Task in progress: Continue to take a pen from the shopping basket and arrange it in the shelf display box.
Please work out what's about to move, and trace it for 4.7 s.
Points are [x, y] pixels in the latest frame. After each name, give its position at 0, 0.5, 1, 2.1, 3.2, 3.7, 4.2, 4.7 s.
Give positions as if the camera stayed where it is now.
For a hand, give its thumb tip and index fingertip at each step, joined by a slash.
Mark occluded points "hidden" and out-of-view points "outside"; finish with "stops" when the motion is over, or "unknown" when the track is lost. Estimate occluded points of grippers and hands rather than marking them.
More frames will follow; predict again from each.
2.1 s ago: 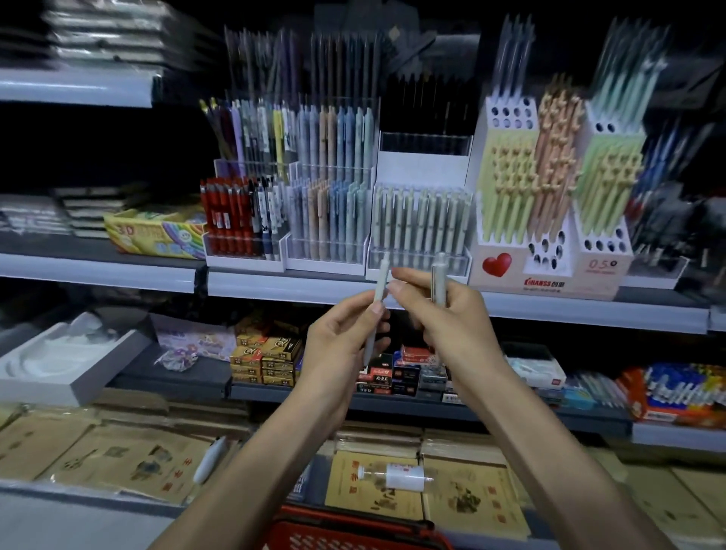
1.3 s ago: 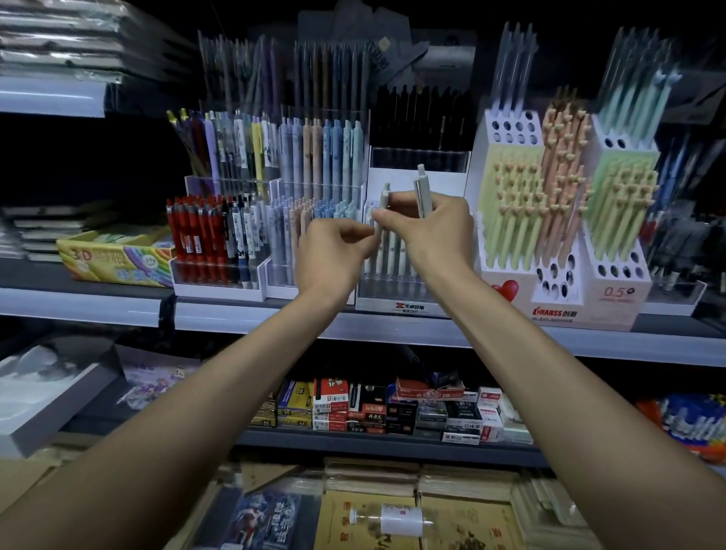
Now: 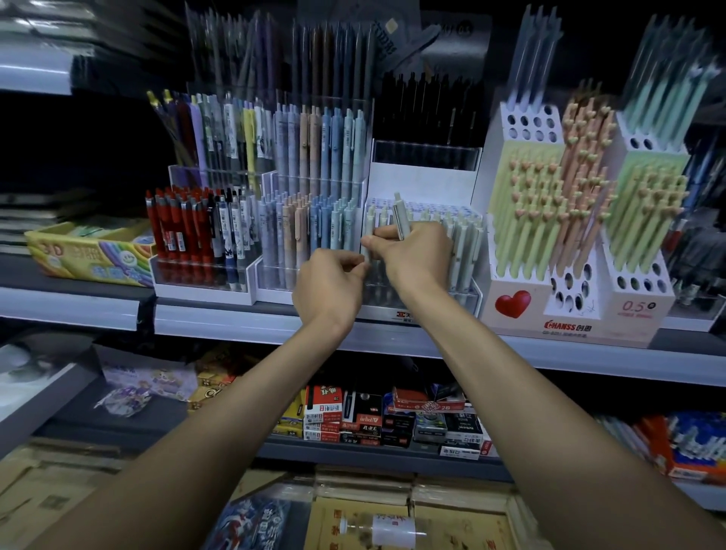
pale grey-green retractable pen: [405, 231] [403, 240] [413, 251] [399, 354] [391, 225] [391, 226] [384, 250] [384, 250]
left hand: [363, 258]/[366, 264] [359, 265]/[363, 277] [351, 276]/[354, 273] [399, 367]/[406, 363] [387, 239]/[385, 250] [384, 241]/[384, 251] [378, 263]/[379, 273] [372, 271]/[378, 282]
right hand: [365, 237]/[376, 240] [364, 242]/[376, 248] [372, 253]/[384, 258] [398, 320]/[399, 302] [391, 221]/[398, 208] [389, 226]/[396, 213] [388, 245]/[392, 236] [385, 247]/[387, 243]

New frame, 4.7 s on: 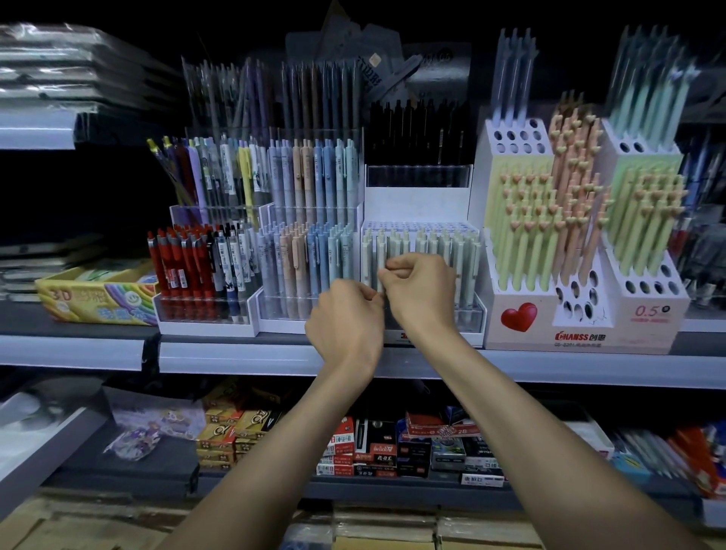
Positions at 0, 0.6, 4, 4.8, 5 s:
left hand: [371, 293]/[379, 305] [369, 317]/[370, 328] outside outside outside
right hand: [383, 269]/[385, 264] [397, 314]/[406, 287] outside outside outside

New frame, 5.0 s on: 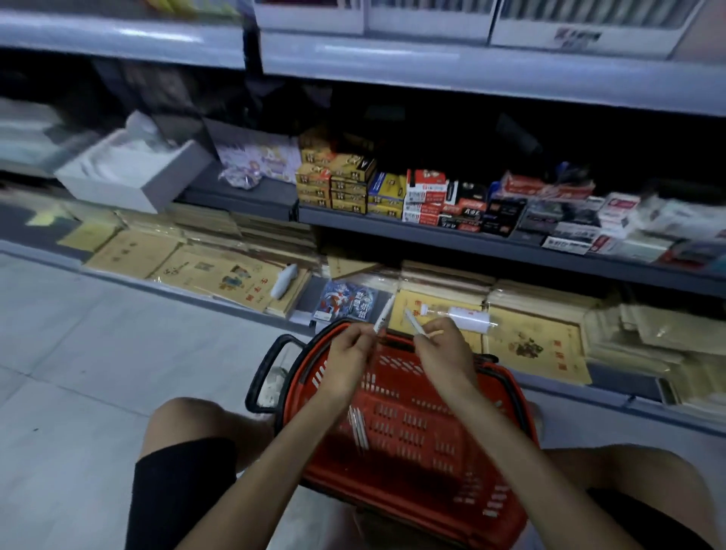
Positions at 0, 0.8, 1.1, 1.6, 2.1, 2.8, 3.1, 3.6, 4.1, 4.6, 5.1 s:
pale grey-green retractable pen: [382, 319] [480, 137] [585, 29] outside outside outside outside outside outside outside outside
pale grey-green retractable pen: [417, 327] [600, 146] outside outside outside outside outside outside outside outside outside
left hand: [371, 332]/[380, 342] [455, 147]/[491, 153] [562, 60]/[560, 46] outside outside outside outside outside outside outside outside
right hand: [419, 334]/[420, 333] [584, 126]/[566, 139] outside outside outside outside outside outside outside outside outside

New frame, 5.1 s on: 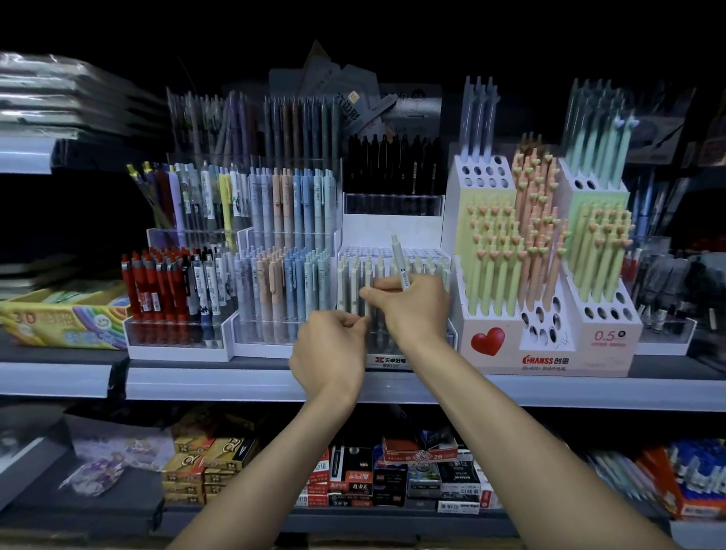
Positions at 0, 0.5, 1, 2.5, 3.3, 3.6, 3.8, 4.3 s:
pale grey-green retractable pen: [404, 273] [404, 342] [406, 354] [382, 302] [382, 301] [382, 300] [382, 300] hidden
left hand: [363, 312]/[365, 327] [368, 340]/[377, 351] [400, 364]/[399, 363] [378, 306]/[379, 315] [374, 318]/[378, 333] [366, 330]/[365, 339] [349, 345]/[354, 346] [287, 512]/[261, 414]
right hand: [361, 289]/[374, 289] [388, 310]/[378, 330] [404, 328]/[410, 314] [376, 295]/[387, 288] [378, 301]/[384, 295] [403, 318]/[399, 316] [384, 343]/[391, 326] [345, 508]/[423, 394]

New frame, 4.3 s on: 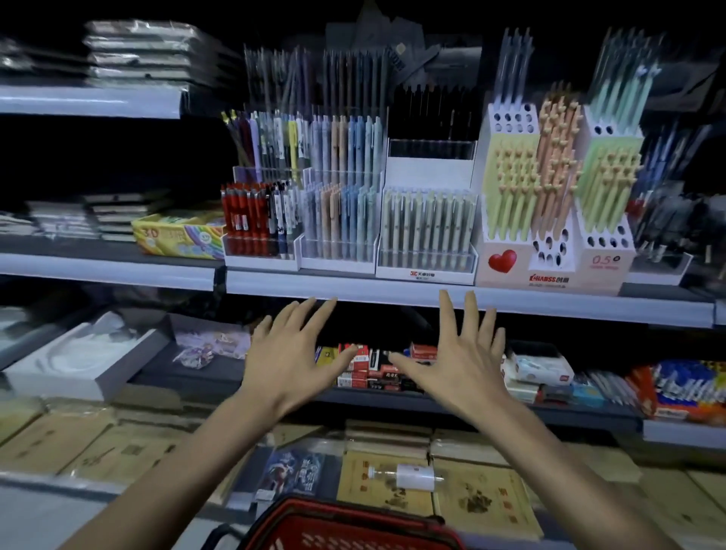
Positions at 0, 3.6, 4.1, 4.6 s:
pale grey-green retractable pen: hidden hidden outside [349, 497]
pale grey-green retractable pen: hidden hidden outside [373, 494]

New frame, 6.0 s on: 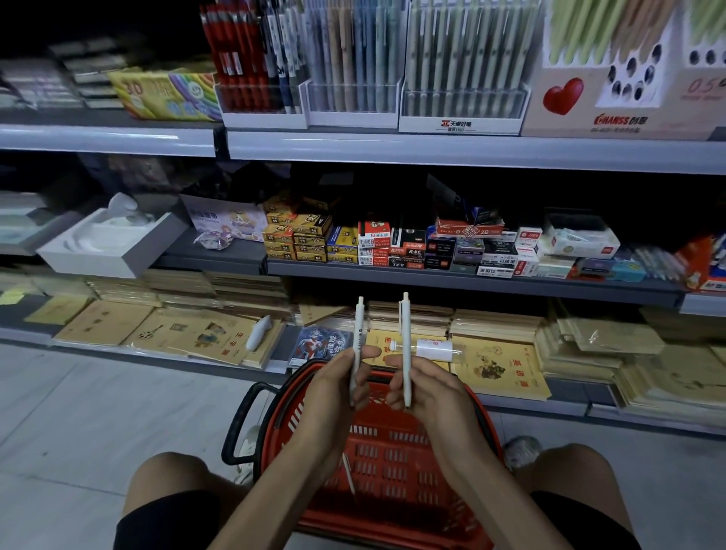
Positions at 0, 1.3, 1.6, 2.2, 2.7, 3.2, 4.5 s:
pale grey-green retractable pen: [356, 349] [481, 100] [496, 87] [499, 12] [480, 16] [472, 44] [476, 37]
pale grey-green retractable pen: [406, 349] [588, 84] [591, 42] outside outside outside [545, 26]
left hand: [352, 349]/[380, 355] [493, 120]/[477, 113] [500, 105]/[488, 100] [490, 32]/[489, 34] [475, 24]/[475, 35] [470, 53]/[463, 71] [455, 77]/[452, 93]
right hand: [412, 369]/[388, 364] [527, 112]/[513, 100] [510, 50]/[515, 48] outside outside [474, 35]/[485, 25] [490, 50]/[511, 45]

